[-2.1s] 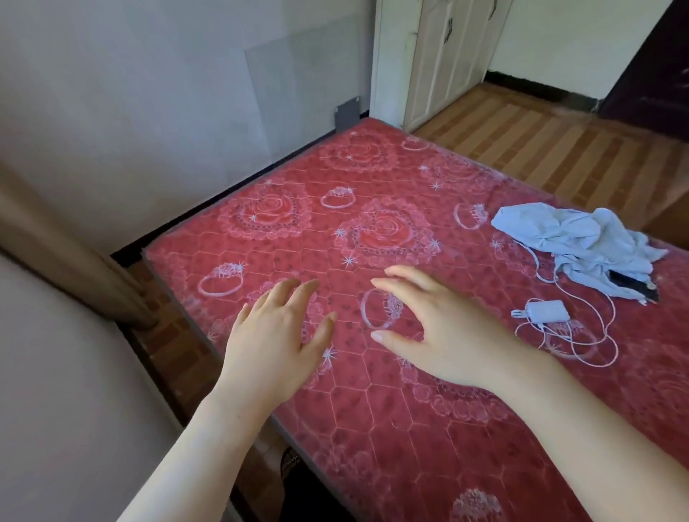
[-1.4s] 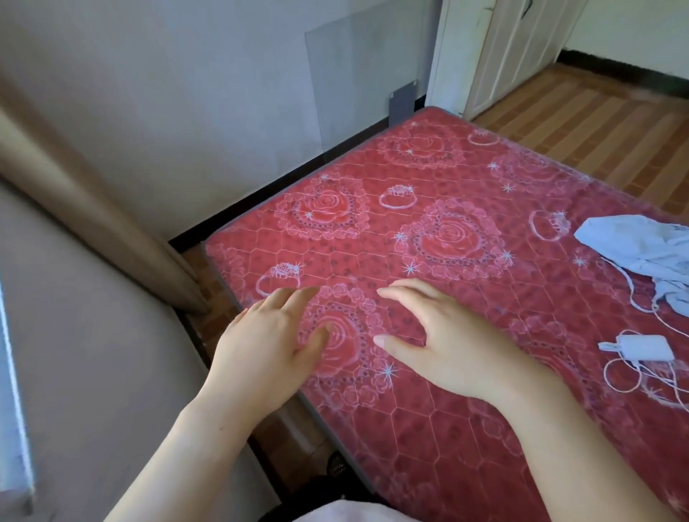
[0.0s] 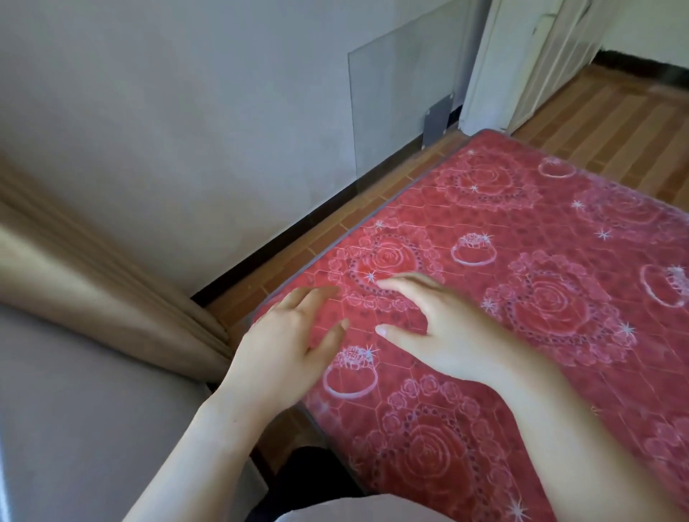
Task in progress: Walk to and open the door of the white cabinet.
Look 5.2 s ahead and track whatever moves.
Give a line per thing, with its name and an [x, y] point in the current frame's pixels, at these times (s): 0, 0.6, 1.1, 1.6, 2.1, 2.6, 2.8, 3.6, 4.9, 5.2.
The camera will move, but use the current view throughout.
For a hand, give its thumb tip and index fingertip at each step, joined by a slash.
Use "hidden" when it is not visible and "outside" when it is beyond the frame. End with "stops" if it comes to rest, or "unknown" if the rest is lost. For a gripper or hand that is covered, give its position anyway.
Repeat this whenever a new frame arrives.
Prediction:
left hand: [351, 321]/[346, 287] [240, 182]/[257, 171] [215, 144]/[229, 134] [209, 107]/[225, 98] [174, 65]/[197, 64] [205, 45]/[225, 44] [253, 34]/[270, 32] outside outside outside
right hand: [374, 324]/[369, 275] [255, 194]/[270, 168] [224, 158]/[241, 136] [212, 117]/[231, 99] [178, 75]/[198, 66] [215, 63]/[234, 55] [258, 50]/[275, 43] [389, 1]/outside outside outside

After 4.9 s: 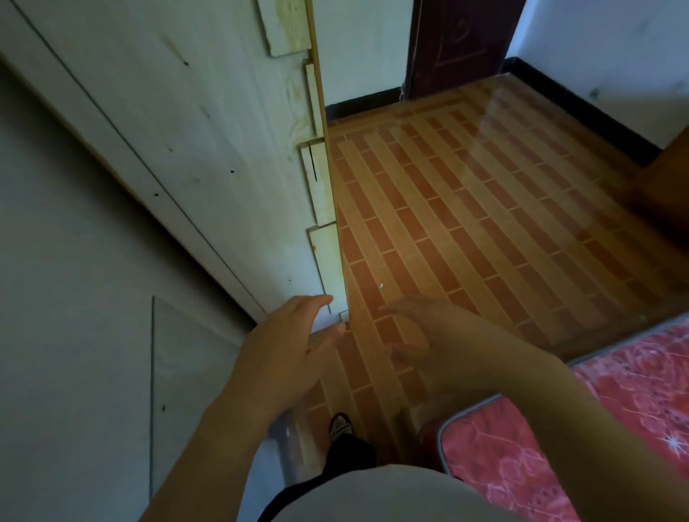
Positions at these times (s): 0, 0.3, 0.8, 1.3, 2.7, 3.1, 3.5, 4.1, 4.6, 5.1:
left hand: [344, 322]/[338, 289] [374, 222]/[372, 205] [485, 105]/[484, 98] [521, 35]/[516, 31] outside outside outside outside outside outside
right hand: [386, 340]/[373, 308] [407, 243]/[406, 208] [500, 117]/[503, 99] [529, 46]/[525, 37] outside outside outside outside outside outside

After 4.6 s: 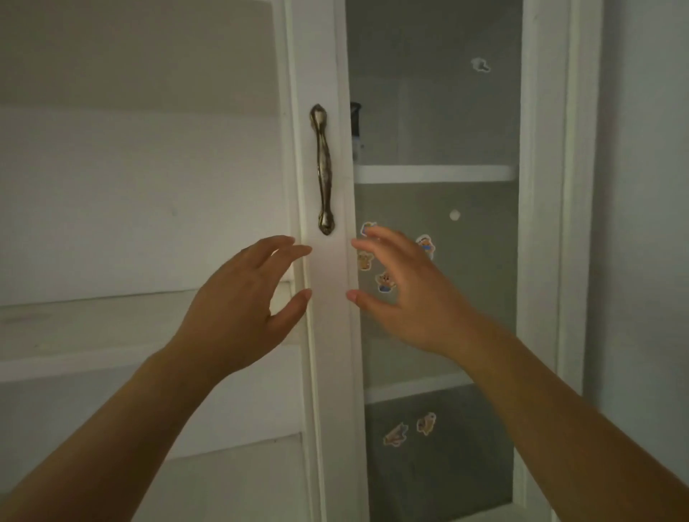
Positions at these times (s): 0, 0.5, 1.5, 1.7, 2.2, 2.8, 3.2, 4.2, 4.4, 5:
white cabinet door with glass pane: [436, 194] [436, 194] [436, 194] [436, 194] [436, 194] [426, 144] [426, 140] [435, 129] [434, 133] [463, 124]
left hand: [314, 291]/[308, 248] [296, 209]/[284, 147] [285, 191]/[274, 134] [282, 194]/[273, 140] [286, 193]/[264, 144] [279, 194]/[265, 146] [281, 195]/[263, 146] [277, 194]/[268, 144] [276, 193]/[272, 144] [264, 196]/[291, 137]
right hand: [346, 290]/[348, 236] [311, 209]/[330, 136] [306, 184]/[319, 125] [307, 182]/[320, 127] [314, 182]/[324, 135] [310, 176]/[312, 133] [311, 178]/[315, 135] [320, 168]/[335, 118] [317, 170]/[337, 123] [356, 152]/[370, 94]

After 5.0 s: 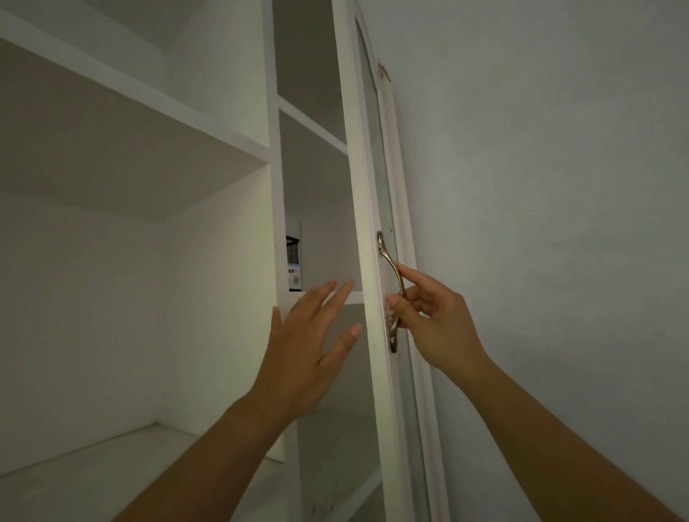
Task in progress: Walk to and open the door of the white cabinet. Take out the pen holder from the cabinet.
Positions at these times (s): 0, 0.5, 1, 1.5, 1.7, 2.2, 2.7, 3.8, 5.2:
white cabinet door with glass pane: [388, 269] [412, 285] [441, 276] [477, 290] [488, 291] [524, 295] [521, 295] [523, 290] [451, 185]
left hand: [360, 329]/[352, 280] [426, 333]/[410, 290] [492, 331]/[465, 281] [573, 325]/[528, 277] [617, 328]/[570, 280] [665, 347]/[613, 304] [657, 348]/[617, 307] [647, 347]/[613, 309] [379, 300]/[369, 276]
right hand: [387, 293]/[391, 257] [455, 333]/[449, 297] [496, 452]/[493, 408] [584, 470]/[578, 419] [628, 460]/[620, 409] [662, 433]/[665, 392] [664, 435]/[659, 399] [679, 403]/[667, 373] [398, 304]/[392, 280]

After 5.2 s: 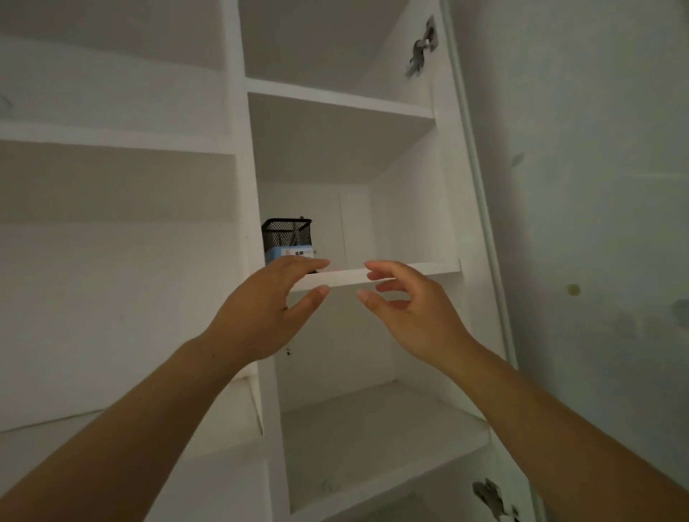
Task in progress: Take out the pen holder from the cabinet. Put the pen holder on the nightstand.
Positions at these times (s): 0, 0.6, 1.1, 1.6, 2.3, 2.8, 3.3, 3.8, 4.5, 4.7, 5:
black mesh pen holder with blue label: [287, 243] [287, 243] [287, 243] [293, 247] [320, 224] [354, 315] outside outside hidden hidden hidden
left hand: [326, 287]/[331, 257] [297, 223]/[290, 195] [283, 213]/[272, 172] [287, 221]/[270, 174] [282, 214]/[270, 174] [295, 298]/[296, 256] outside outside unknown
right hand: [360, 289]/[362, 259] [324, 231]/[326, 211] [291, 228]/[292, 203] [290, 235]/[288, 213] [318, 207]/[318, 191] [352, 296]/[350, 273] outside/[279, 521] outside unknown

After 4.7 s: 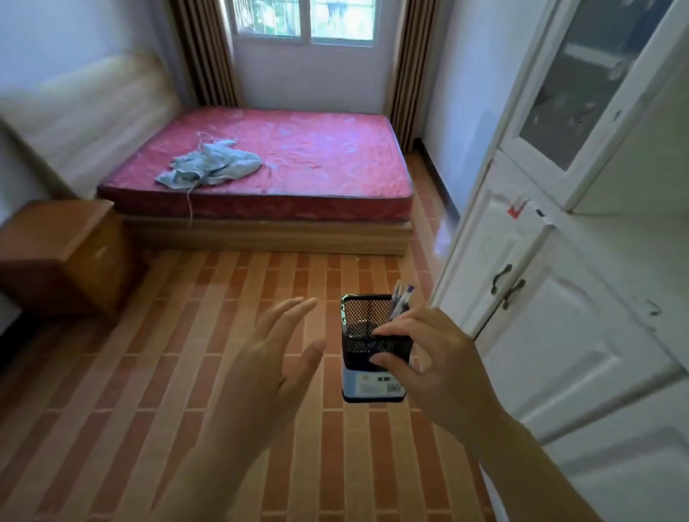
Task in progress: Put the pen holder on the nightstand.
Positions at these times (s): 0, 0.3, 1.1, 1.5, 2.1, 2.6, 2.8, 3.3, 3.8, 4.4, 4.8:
black mesh pen holder with blue label: [375, 349] [233, 288] [175, 162] [103, 139] [73, 119] [46, 118] [27, 123] [13, 135] [25, 167] [32, 198] [30, 199]
left hand: [329, 342]/[322, 297] [169, 273]/[173, 245] [130, 148]/[127, 142] [63, 126]/[57, 119] [43, 112]/[38, 110] [18, 110]/[10, 111] outside outside [6, 151]/outside [20, 187]/[7, 185] [22, 192]/[7, 189]
right hand: [374, 354]/[379, 329] [228, 289]/[230, 268] [171, 156]/[167, 145] [99, 133]/[94, 123] [70, 112]/[66, 105] [44, 111]/[38, 106] [24, 116]/[19, 111] [11, 128]/[5, 125] [26, 161]/[21, 159] [36, 194]/[32, 191] [34, 195]/[30, 193]

